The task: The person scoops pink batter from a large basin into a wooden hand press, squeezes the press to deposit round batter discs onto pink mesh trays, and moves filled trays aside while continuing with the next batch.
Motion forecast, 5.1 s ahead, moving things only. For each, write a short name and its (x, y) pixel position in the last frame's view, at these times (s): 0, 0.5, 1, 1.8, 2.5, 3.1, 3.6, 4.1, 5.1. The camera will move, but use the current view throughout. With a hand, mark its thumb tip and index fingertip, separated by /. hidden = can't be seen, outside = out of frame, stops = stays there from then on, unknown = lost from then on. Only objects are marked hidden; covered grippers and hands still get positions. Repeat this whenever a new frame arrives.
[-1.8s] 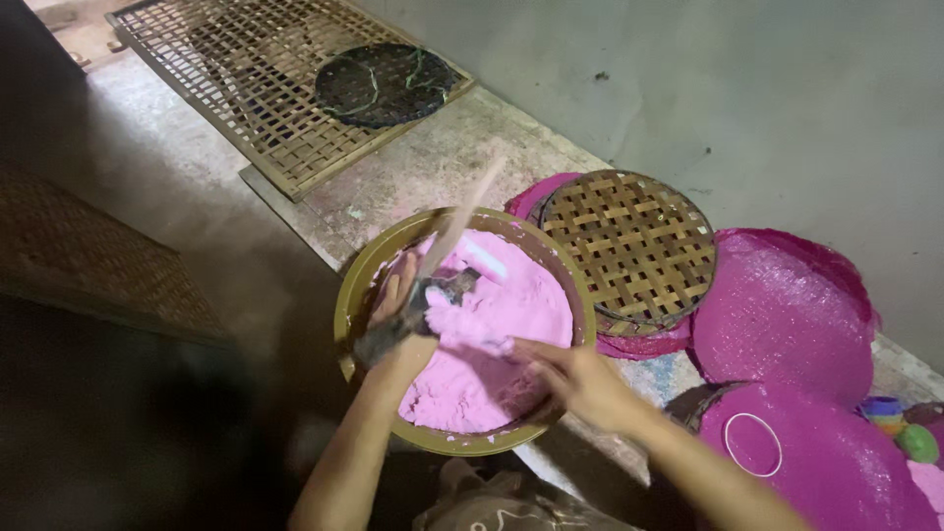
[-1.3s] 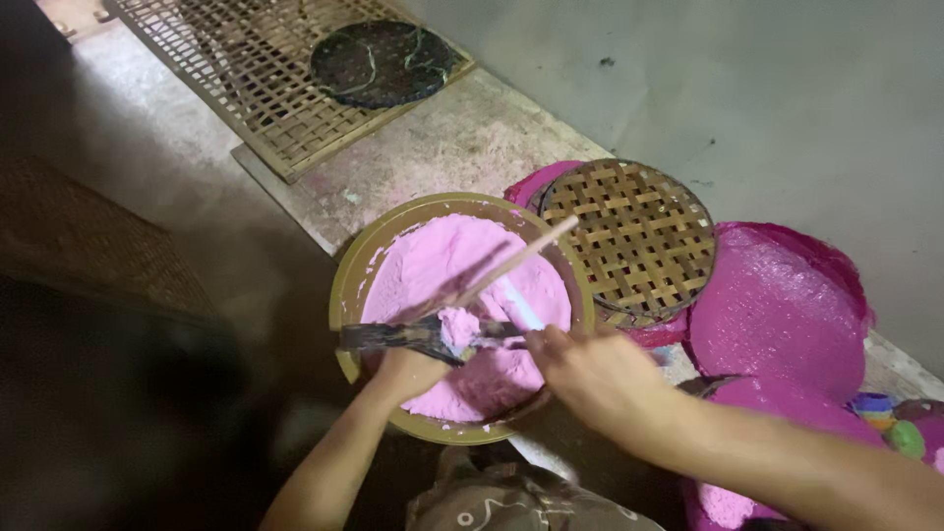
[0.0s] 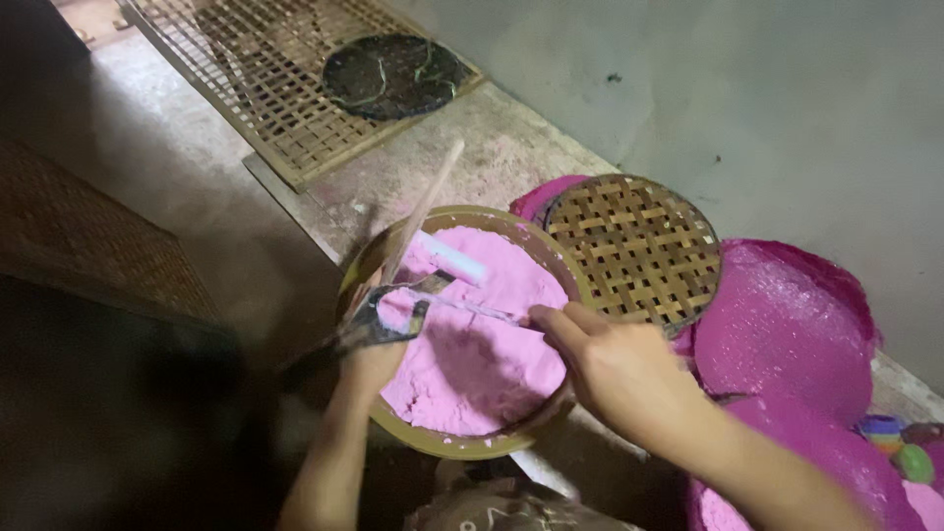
wooden hand press: (391, 302) (423, 294) (416, 282) (609, 508) outside outside outside outside (807, 519)
flat wooden spatula: (479, 311) (484, 300) (498, 335) stops
white ring mold: (746, 467) (746, 467) (746, 467) (746, 467) (746, 467) (737, 525) (742, 530) outside outside
bamboo tray lined with pink mesh: (804, 465) (804, 465) (804, 465) (804, 465) outside outside stops
left hand: (426, 309)/(412, 275) (445, 308)/(410, 257) (435, 321)/(441, 316) outside/(617, 525) (739, 455)/(738, 427) outside (759, 456)/(829, 480) (754, 416)/(772, 413) (733, 380)/(742, 393)
right hand: (555, 354)/(530, 319) (508, 343)/(491, 308) (516, 311)/(520, 267) outside outside outside outside outside outside

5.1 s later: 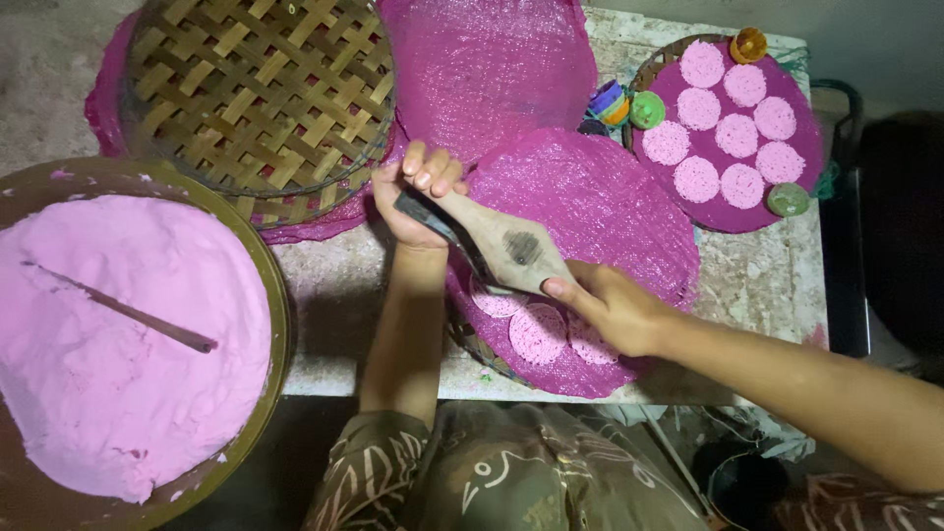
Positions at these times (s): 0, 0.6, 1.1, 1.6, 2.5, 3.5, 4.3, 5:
wooden hand press: (513, 255) (529, 257) (569, 286) (749, 319) (722, 321) (520, 276) (526, 267) (521, 260)
white ring mold: (497, 292) (497, 292) (497, 292) (506, 274) (513, 283) (508, 293) stops
left hand: (395, 168)/(407, 178) (415, 170)/(431, 175) (465, 251)/(468, 201) (509, 311)/(490, 218) (499, 315)/(504, 307) (384, 203)/(421, 222) (405, 185)/(432, 211) (401, 180)/(444, 194)
right hand: (551, 283)/(550, 279) (572, 280)/(576, 296) (644, 353)/(595, 304) (777, 403)/(715, 348) (742, 400)/(693, 340) (557, 300)/(569, 305) (558, 288)/(569, 292) (562, 290)/(563, 267)

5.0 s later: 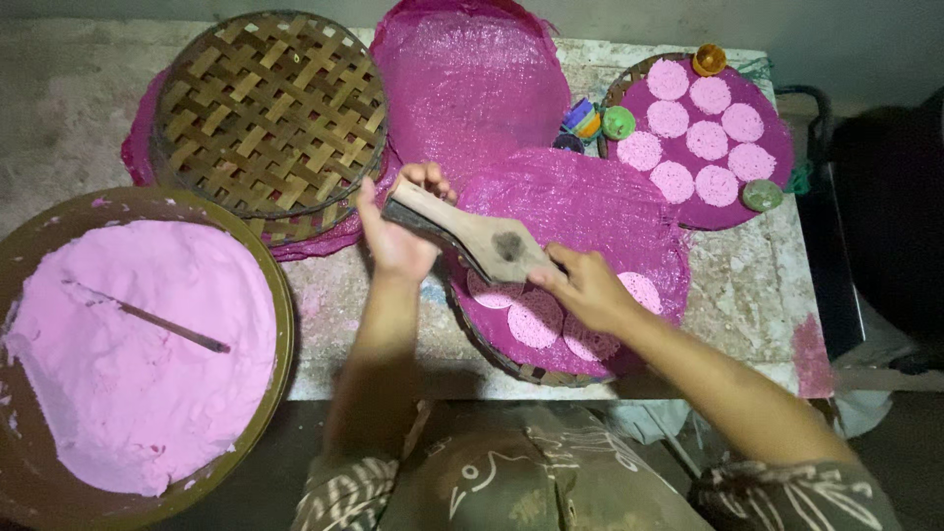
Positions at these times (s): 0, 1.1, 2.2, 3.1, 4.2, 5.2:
wooden hand press: (499, 249) (534, 377) (12, 383) outside outside (100, 332)
flat wooden spatula: (152, 317) (152, 317) (152, 317) (125, 381) (25, 333) (133, 322)
left hand: (387, 183)/(426, 194) (541, 374)/(558, 353) (56, 430)/(95, 418) outside (40, 373)/outside (100, 338)/(47, 299)
right hand: (535, 272)/(541, 256) (600, 421)/(628, 371) (49, 290)/outside (162, 372)/(161, 364) (133, 328)/(88, 311) (151, 339)/(164, 321)

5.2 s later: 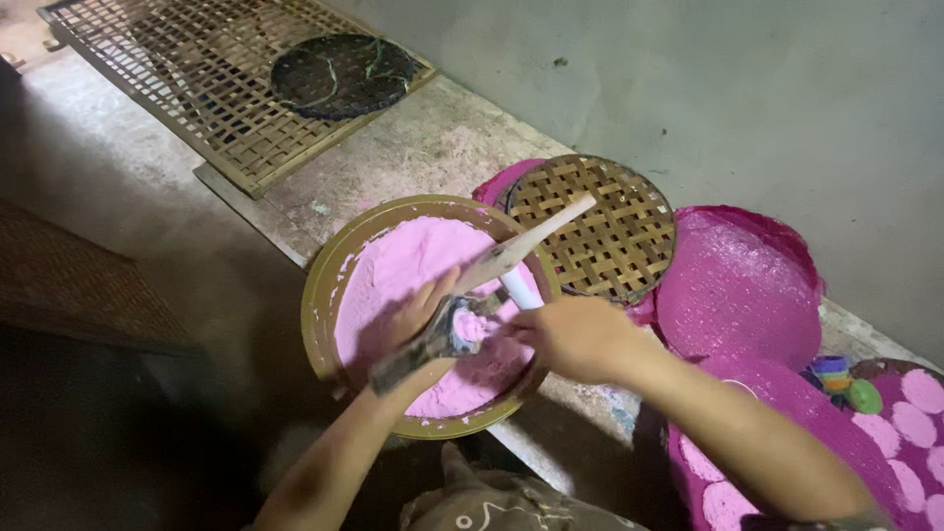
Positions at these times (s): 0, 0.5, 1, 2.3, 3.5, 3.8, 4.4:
wooden hand press: (460, 313) (439, 324) (379, 298) outside outside outside outside
flat wooden spatula: (504, 326) (488, 340) (470, 317) (444, 332) stops
white ring mold: (735, 400) (735, 400) (735, 400) (735, 400) (735, 400) (714, 472) (715, 472)
bamboo tray lined with pink mesh: (782, 450) (782, 450) (782, 450) (782, 450) (793, 523) (811, 517) (811, 517)
left hand: (460, 317)/(452, 275) (439, 327)/(442, 288) (409, 305)/(391, 258) outside (671, 495)/(654, 444) (689, 509)/(703, 490) (740, 387)/(797, 388)
right hand: (524, 347)/(523, 339) (537, 359)/(527, 336) (522, 352)/(503, 319) outside outside outside outside

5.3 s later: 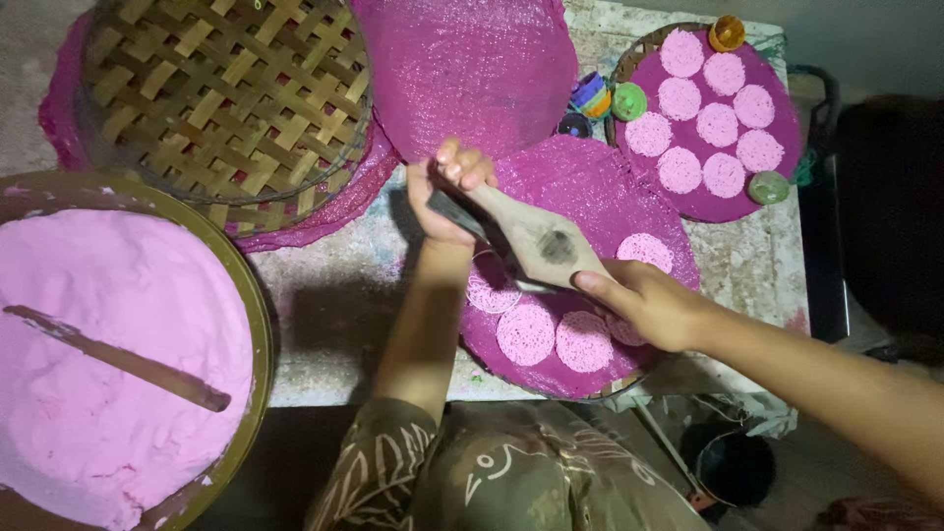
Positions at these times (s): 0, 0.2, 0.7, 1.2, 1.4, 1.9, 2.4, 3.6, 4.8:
wooden hand press: (538, 251) (520, 249) (534, 252) (520, 268) (587, 287) (707, 331) (724, 332) (704, 328) (544, 304)
left hand: (424, 162)/(439, 167) (408, 147)/(422, 156) (415, 160)/(432, 167) (413, 154)/(449, 160) (484, 255)/(483, 227) (528, 290)/(519, 268) (506, 275)/(506, 273) (468, 224)/(434, 169) (435, 257)/(476, 215)
right hand: (580, 277)/(590, 303) (558, 276)/(559, 285) (569, 279)/(565, 287) (566, 305)/(550, 272) (646, 362)/(600, 304) (735, 421)/(679, 357) (750, 416)/(695, 331) (721, 407)/(669, 360) (609, 335)/(583, 348)

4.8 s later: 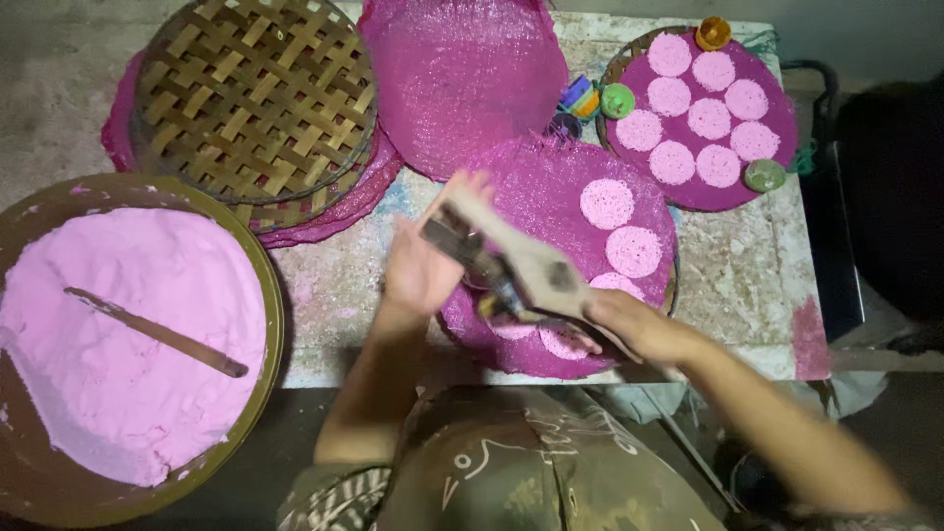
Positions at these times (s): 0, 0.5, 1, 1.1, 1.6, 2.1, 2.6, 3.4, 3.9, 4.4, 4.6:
wooden hand press: (531, 280) (480, 240) (502, 225) (493, 220) (497, 222) (476, 234) (597, 244) (672, 266) (683, 265) stops
left hand: (417, 226)/(456, 190) (326, 182)/(372, 193) (361, 161)/(400, 180) (347, 155)/(391, 176) (355, 161)/(395, 182) (353, 155)/(390, 170) (448, 269)/(447, 252) (447, 265)/(447, 257) (454, 274)/(464, 232) (486, 296)/(469, 213) (493, 292)/(474, 206)
right hand: (591, 303)/(573, 324) (517, 245)/(529, 264) (532, 235)/(551, 235) (523, 235)/(542, 238) (525, 231)/(541, 243) (514, 243)/(516, 245) (644, 299)/(596, 283) (705, 320)/(646, 303) (713, 321)/(651, 305) (715, 322)/(653, 304) (719, 327)/(658, 306)

